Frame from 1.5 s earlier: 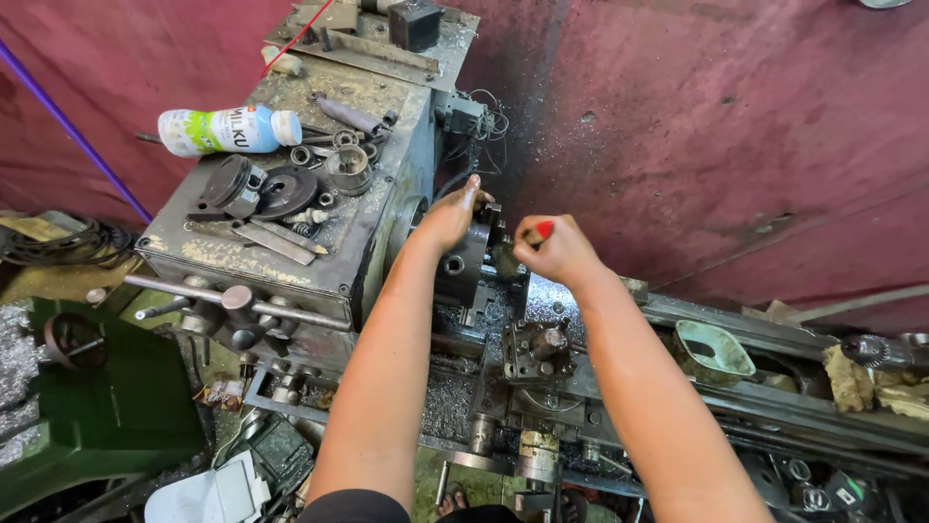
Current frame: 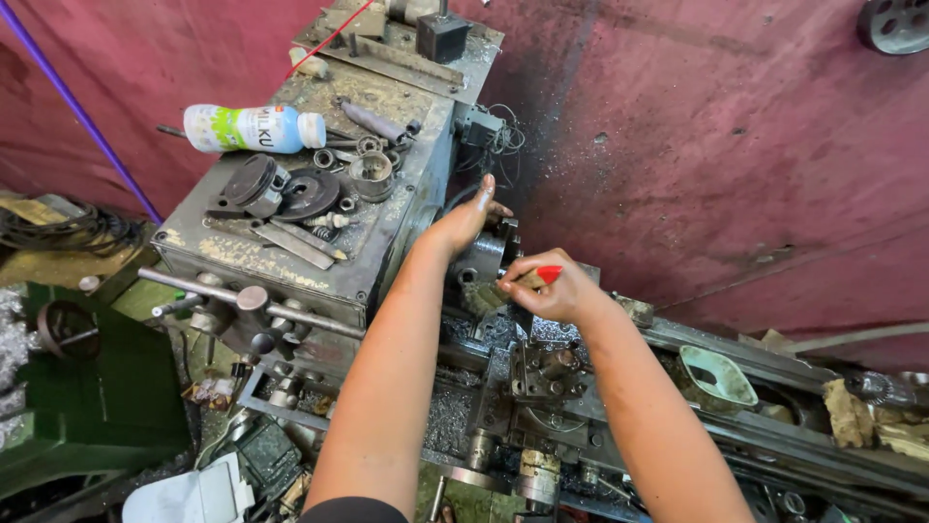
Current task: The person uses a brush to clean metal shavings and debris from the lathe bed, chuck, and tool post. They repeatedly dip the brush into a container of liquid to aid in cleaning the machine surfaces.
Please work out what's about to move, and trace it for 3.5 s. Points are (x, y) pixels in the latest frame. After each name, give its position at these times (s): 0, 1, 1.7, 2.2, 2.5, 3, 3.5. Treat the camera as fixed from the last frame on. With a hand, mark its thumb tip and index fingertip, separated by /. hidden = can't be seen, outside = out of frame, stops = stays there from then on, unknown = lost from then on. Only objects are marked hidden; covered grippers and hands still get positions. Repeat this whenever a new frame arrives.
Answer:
paintbrush with red-tipped wooden handle: (517, 285) (516, 249) (530, 236) (562, 234) (550, 240) (509, 271) (500, 260)
left hand: (487, 174)/(513, 214) (487, 168)/(516, 212) (489, 169)/(514, 212) (508, 237)/(506, 216) (510, 258)/(502, 237) (492, 325)/(485, 313) (473, 327)/(468, 302)
right hand: (506, 291)/(504, 291) (501, 247)/(498, 243) (526, 233)/(520, 234) (564, 224)/(564, 229) (554, 227)/(552, 237) (497, 262)/(498, 264) (489, 262)/(486, 259)

